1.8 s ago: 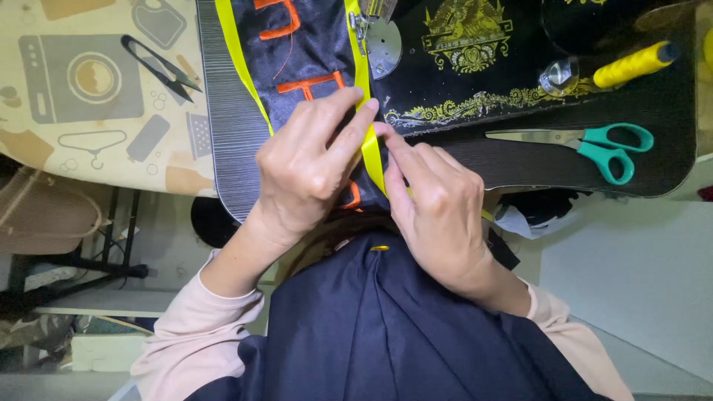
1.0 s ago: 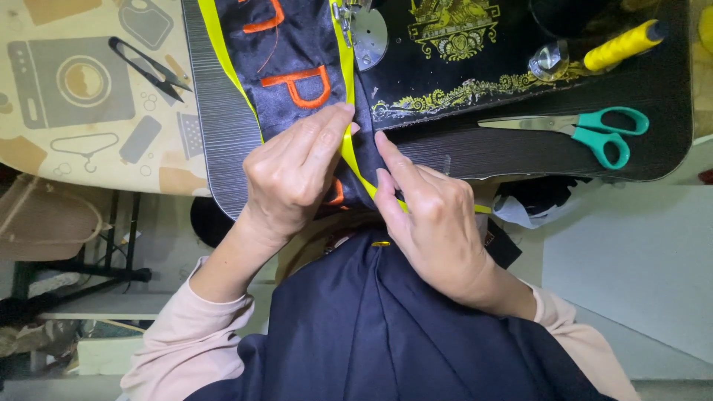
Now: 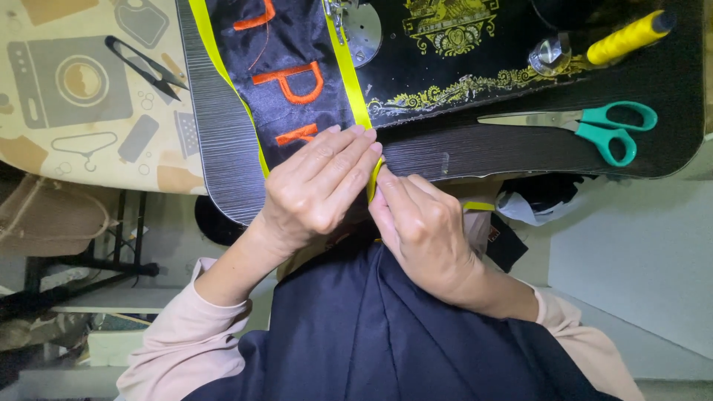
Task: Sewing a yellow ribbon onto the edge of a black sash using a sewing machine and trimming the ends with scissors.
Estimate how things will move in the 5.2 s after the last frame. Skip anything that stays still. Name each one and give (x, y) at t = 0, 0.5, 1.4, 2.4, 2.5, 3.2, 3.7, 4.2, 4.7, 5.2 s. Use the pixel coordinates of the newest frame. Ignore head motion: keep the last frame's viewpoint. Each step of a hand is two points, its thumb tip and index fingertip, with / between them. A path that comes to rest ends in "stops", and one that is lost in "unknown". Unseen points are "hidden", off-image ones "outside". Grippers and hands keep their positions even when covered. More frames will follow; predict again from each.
black sash with orange lettering: (299, 106) (302, 106) (290, 90) (277, 54) (276, 49) (262, 14) (272, 67) (285, 88) (291, 104) (290, 108)
yellow ribbon: (363, 120) (362, 126) (355, 112) (346, 77) (345, 71) (339, 52) (361, 77) (377, 134) (362, 162) (362, 167)
left hand: (368, 172)/(382, 149) (361, 181)/(377, 160) (350, 147)/(355, 118) (329, 112)/(343, 78) (326, 104)/(342, 73) (314, 70)/(329, 33) (335, 125)/(354, 97) (374, 138)/(373, 106) (363, 136)/(364, 115) (364, 138)/(363, 120)
right hand: (383, 189)/(373, 175) (382, 192)/(373, 174) (379, 145)/(360, 132) (379, 111)/(354, 102) (374, 104)/(353, 98) (362, 70)/(340, 62) (390, 91)/(371, 82) (400, 211)/(414, 192) (386, 171)/(387, 168) (483, 187)/(475, 179)

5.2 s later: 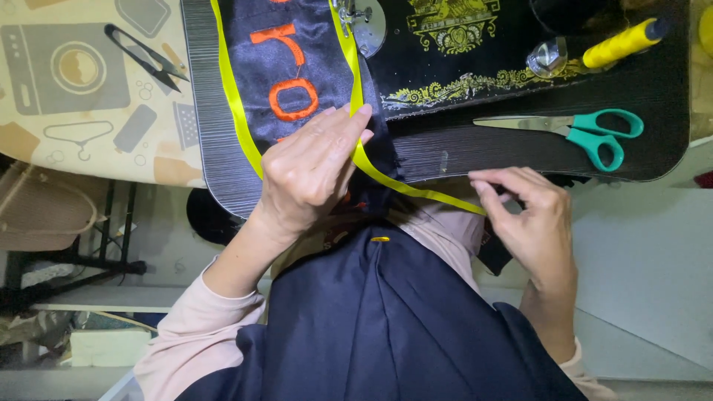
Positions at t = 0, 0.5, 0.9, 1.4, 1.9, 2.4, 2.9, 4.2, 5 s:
yellow ribbon: (362, 162) (361, 162) (363, 162) (366, 160) (374, 156) (368, 157) (349, 157) (367, 114) (363, 100)
left hand: (366, 130)/(366, 113) (366, 136)/(367, 114) (368, 136)/(369, 114) (365, 138)/(373, 117) (376, 143)/(387, 125) (360, 148)/(376, 126) (355, 132)/(353, 117) (365, 163)/(385, 140) (358, 130)/(361, 112)
right hand: (479, 185)/(472, 176) (417, 188)/(411, 192) (464, 194)/(466, 204) (374, 147)/(379, 135) (389, 165)/(378, 155) (389, 163)/(377, 151) (383, 167)/(383, 143) (406, 146)/(389, 132) (383, 134)/(371, 119)

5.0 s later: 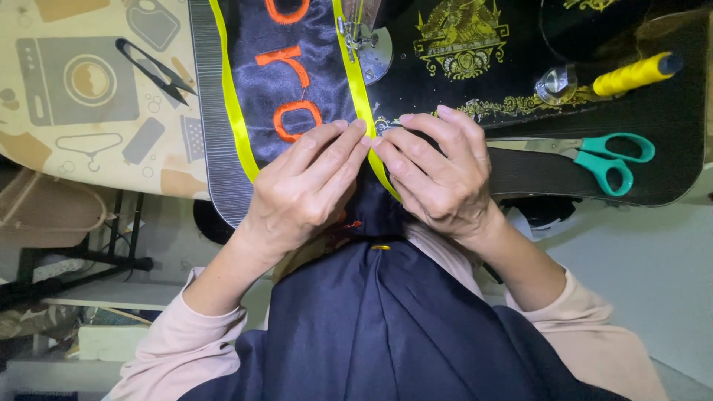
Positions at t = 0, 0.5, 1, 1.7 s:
black sash with orange lettering: (297, 114) (293, 102) (283, 80) (280, 67)
left hand: (362, 162)/(365, 141) (353, 149)/(357, 128) (348, 130)/(351, 103) (345, 119)/(352, 90)
right hand: (387, 163)/(375, 145) (379, 152)/(373, 136) (377, 132)/(364, 114) (377, 124)/(363, 100)

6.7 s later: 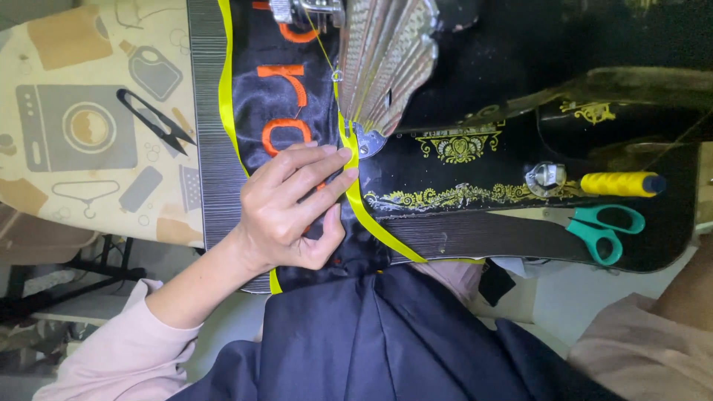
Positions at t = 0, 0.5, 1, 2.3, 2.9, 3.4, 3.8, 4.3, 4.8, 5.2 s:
black sash with orange lettering: (290, 134) (289, 135) (290, 131) (302, 162) (297, 179) (302, 191) stops
yellow ribbon: (355, 198) (356, 200) (368, 219) (347, 220) (342, 252) (355, 269) (357, 268) (355, 273) (350, 276) (350, 269)
teal-handled scissors: (568, 218) (568, 218) (568, 218) (563, 233) (451, 341) (405, 346) (398, 341) (392, 342) (388, 343) (394, 333)
left hand: (333, 201)/(355, 177) (335, 208)/(356, 185) (341, 228)/(356, 196) (369, 307)/(358, 284) (352, 320)/(359, 308) (360, 367)/(375, 346) (362, 360)/(376, 346) (356, 372)/(371, 358) (352, 372)/(364, 364) (352, 367)/(364, 356)

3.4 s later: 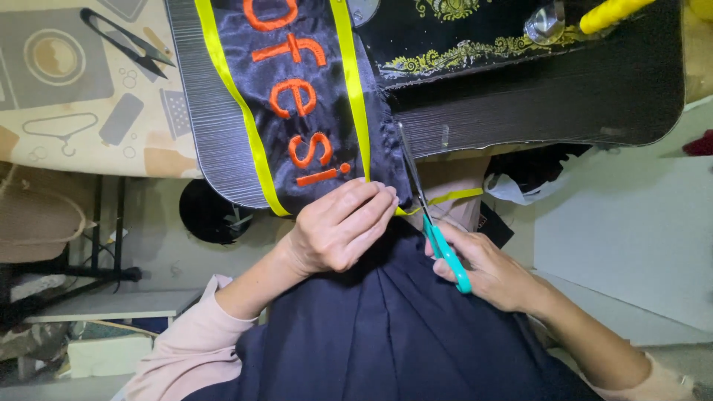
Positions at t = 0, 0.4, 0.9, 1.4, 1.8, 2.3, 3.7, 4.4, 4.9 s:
black sash with orange lettering: (295, 98) (296, 100) (298, 101) (298, 102) (296, 101) (283, 98) (285, 100) (300, 95) (274, 65)
yellow ribbon: (364, 145) (367, 142) (365, 143) (362, 142) (360, 139) (347, 133) (364, 123) (375, 115) (388, 109)
teal-handled scissors: (427, 217) (420, 211) (413, 209) (410, 207) (415, 190) (476, 185) (539, 66) stops
left hand: (388, 216)/(398, 208) (389, 208)/(399, 206) (385, 214)/(397, 213) (381, 211)/(390, 216) (380, 209)/(389, 212) (369, 183)/(370, 184) (250, 262)/(255, 261) (196, 244)/(188, 243) (345, 64)/(349, 30)
right hand: (429, 263)/(437, 260) (418, 251)/(428, 257) (411, 247)/(421, 252) (409, 244)/(420, 253) (421, 233)/(427, 252) (486, 239)/(511, 233) (567, 110)/(597, 92) (384, 147)/(382, 124) (399, 184)/(396, 169)

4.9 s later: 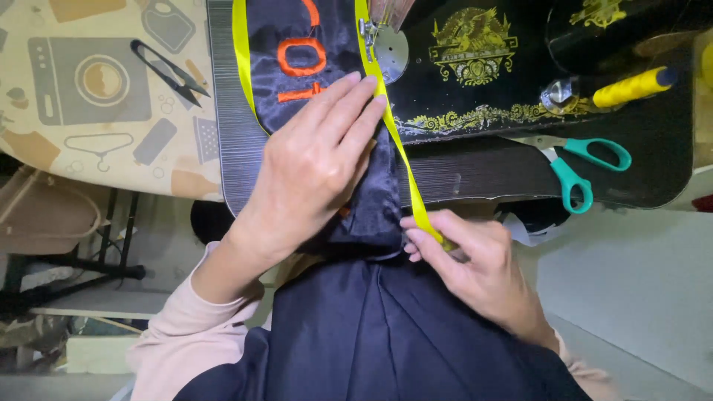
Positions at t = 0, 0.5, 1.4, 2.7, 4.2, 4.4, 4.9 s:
black sash with orange lettering: (301, 100) (306, 102) (309, 106) (313, 109) (317, 125) stops
yellow ribbon: (405, 162) (385, 142) (377, 149) (403, 156) (377, 131) stops
left hand: (371, 131)/(378, 104) (375, 117)/(379, 96) (372, 130)/(379, 110) (397, 139)/(407, 132) (380, 170)/(385, 157) (378, 174)/(391, 160) (360, 125)/(360, 89)
right hand: (410, 239)/(408, 224) (401, 122)/(415, 120) (393, 162)/(381, 150) (396, 186)/(395, 196) (388, 178)/(388, 185) (398, 159)/(392, 147) (397, 153)/(374, 140)

